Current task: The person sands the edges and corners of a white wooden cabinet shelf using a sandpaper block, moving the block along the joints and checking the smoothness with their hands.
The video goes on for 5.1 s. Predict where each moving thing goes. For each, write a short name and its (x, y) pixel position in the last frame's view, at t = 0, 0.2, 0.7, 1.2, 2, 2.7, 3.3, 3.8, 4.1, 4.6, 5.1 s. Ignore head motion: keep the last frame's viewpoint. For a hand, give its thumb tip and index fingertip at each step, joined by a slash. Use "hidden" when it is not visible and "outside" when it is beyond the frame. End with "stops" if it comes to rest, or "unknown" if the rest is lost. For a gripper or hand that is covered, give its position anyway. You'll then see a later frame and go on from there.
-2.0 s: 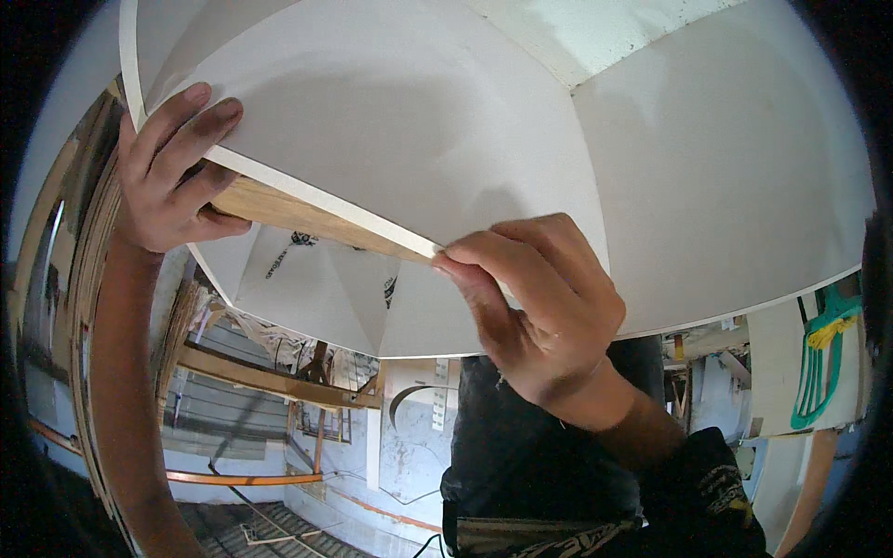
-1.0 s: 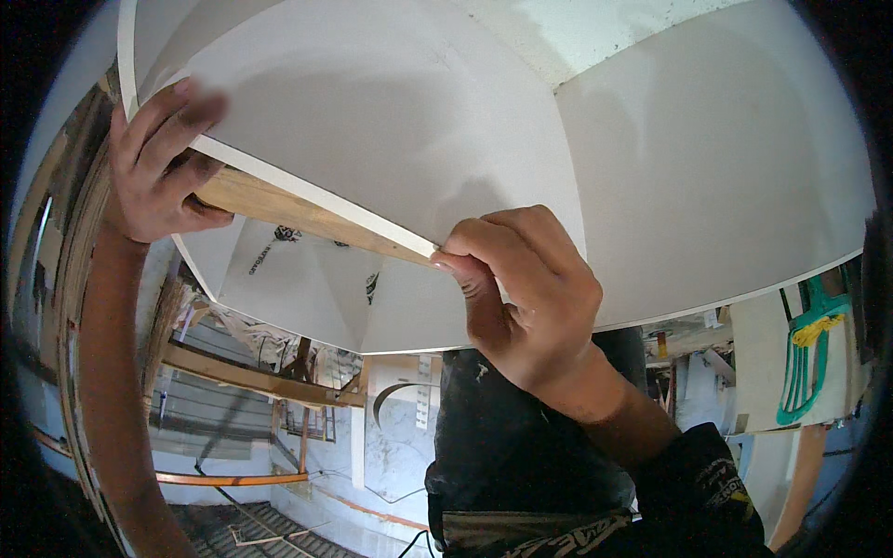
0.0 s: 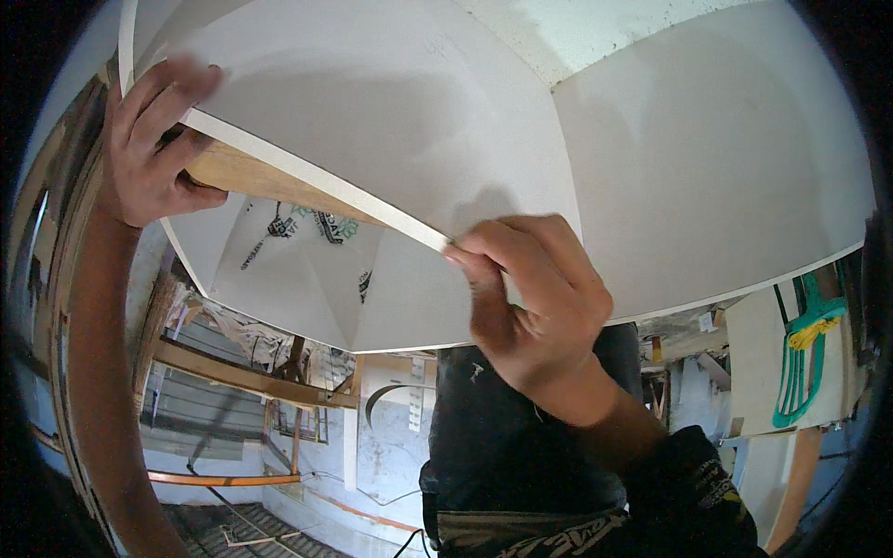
wooden sanding block: (265, 181) (264, 175) (263, 178) (300, 170) (345, 128) (351, 121) (347, 129) (350, 127) (361, 130) stops
left hand: (212, 162)/(194, 135) (215, 160)/(197, 131) (211, 167)/(193, 131) (213, 159)/(204, 121) (259, 136)/(273, 68) (272, 113)/(300, 43) (273, 124)/(297, 60) (268, 123)/(301, 75) (278, 120)/(315, 68) (275, 123)/(309, 74) (272, 125)/(301, 77)
right hand: (463, 250)/(462, 233) (448, 256)/(441, 222) (476, 268)/(467, 233) (473, 234)/(466, 226) (456, 167)/(460, 132) (459, 159)/(464, 116) (397, 120)/(387, 75) (370, 107)/(364, 30) (422, 150)/(414, 66) (457, 170)/(462, 68) (490, 194)/(508, 98)

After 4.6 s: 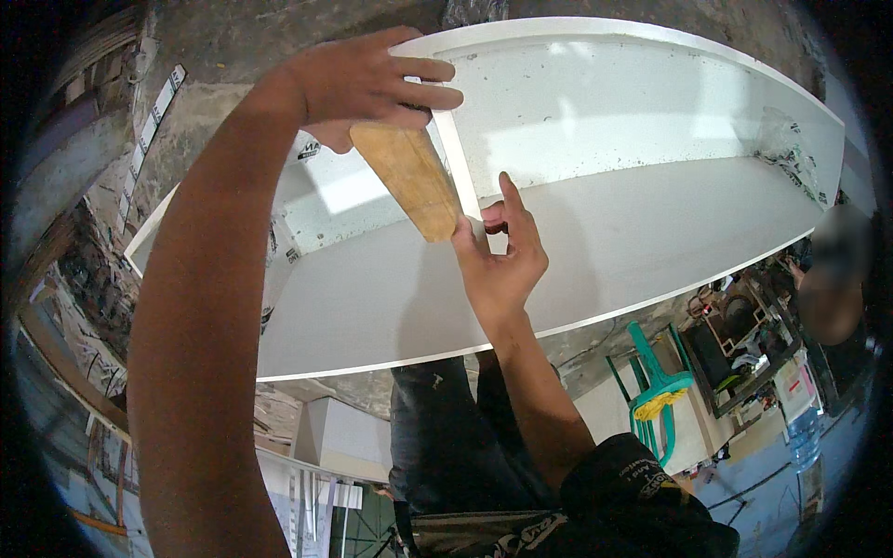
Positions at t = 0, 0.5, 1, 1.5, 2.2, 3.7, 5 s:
wooden sanding block: (412, 177) (409, 176) (411, 176) (402, 172) (400, 170) (388, 165) (378, 157)
left hand: (336, 132)/(403, 121) (334, 131)/(402, 119) (334, 132)/(403, 118) (327, 136)/(391, 119) (318, 135)/(388, 111) (321, 136)/(377, 104) (297, 110)/(365, 95)
right hand: (462, 225)/(505, 175) (469, 246)/(512, 196) (481, 291)/(520, 251) (455, 211)/(510, 157) (454, 224)/(513, 162) (449, 227)/(517, 179) (481, 328)/(484, 305)

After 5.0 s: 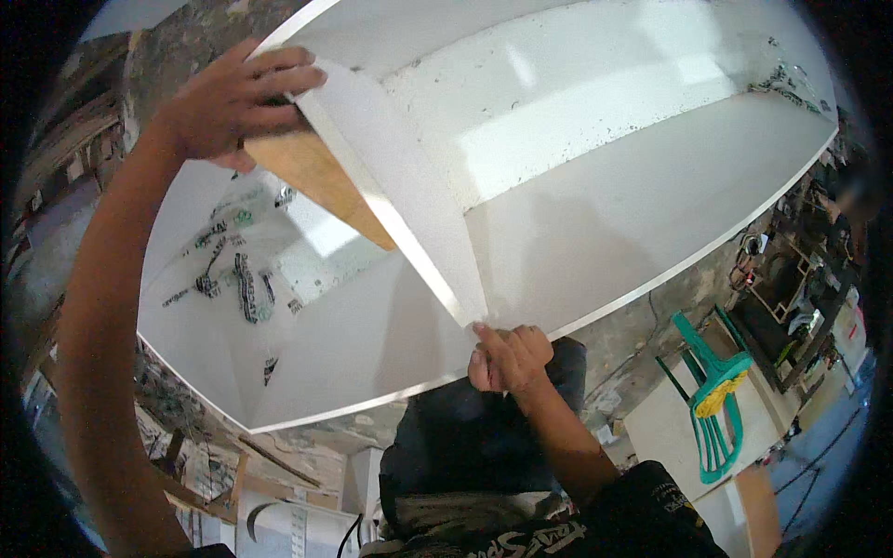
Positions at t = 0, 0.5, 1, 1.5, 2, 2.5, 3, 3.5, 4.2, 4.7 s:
wooden sanding block: (318, 179) (318, 149) (349, 129) (300, 244) (309, 316) (280, 311) (300, 324) (296, 323) (298, 322) (308, 320)
left hand: (234, 152)/(283, 119) (233, 129)/(290, 87) (250, 107)/(307, 61) (240, 297)/(223, 244) (277, 363)/(259, 318) (253, 371)/(230, 334) (272, 371)/(251, 335) (272, 372)/(250, 334) (275, 368)/(257, 333) (268, 365)/(252, 332)
right hand: (477, 349)/(473, 320) (485, 338)/(477, 322) (502, 303)/(511, 283) (511, 297)/(519, 284) (500, 280)/(514, 269) (473, 236)/(493, 232) (497, 261)/(519, 254) (442, 164)/(478, 159) (372, 34)/(422, 33) (457, 209)/(489, 202)

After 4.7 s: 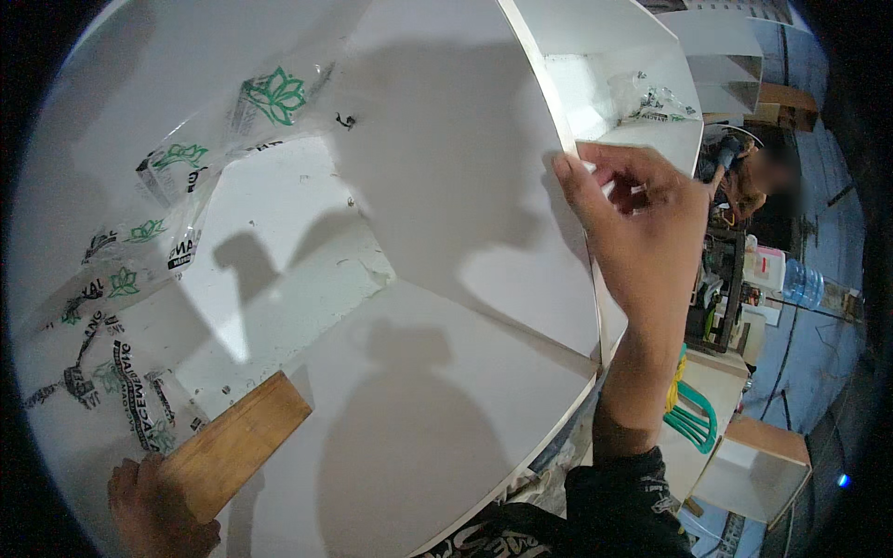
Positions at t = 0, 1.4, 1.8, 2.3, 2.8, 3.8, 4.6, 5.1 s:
wooden sanding block: (234, 446) (232, 434) (228, 434) (233, 431) (228, 439) (226, 436) (225, 430) (219, 432)
left hand: (193, 522)/(155, 470) (191, 500)/(160, 452) (185, 499)/(157, 450) (188, 509)/(165, 457) (212, 523)/(167, 469) (201, 509)/(168, 457) (190, 516)/(148, 449) (178, 519)/(142, 440)
right hand: (567, 166)/(586, 163) (591, 370)/(608, 352) (600, 369)/(610, 355) (589, 293)/(599, 284) outside/(484, 2) outside (394, 85)/(397, 57) (536, 449)/(553, 397)

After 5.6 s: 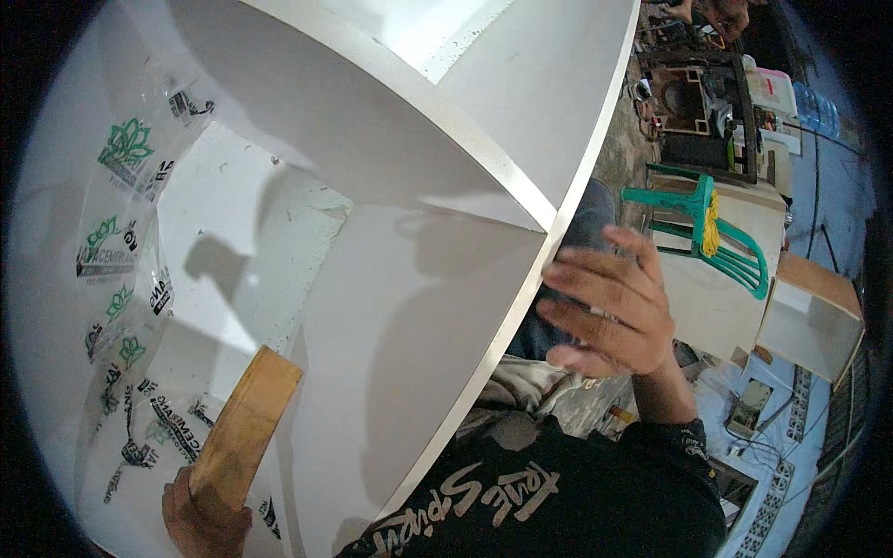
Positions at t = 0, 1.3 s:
wooden sanding block: (244, 428) (672, 79)
left hand: (241, 514)/(200, 473) (682, 143)/(672, 142)
right hand: (542, 353)/(550, 301) (572, 256)/(571, 258)

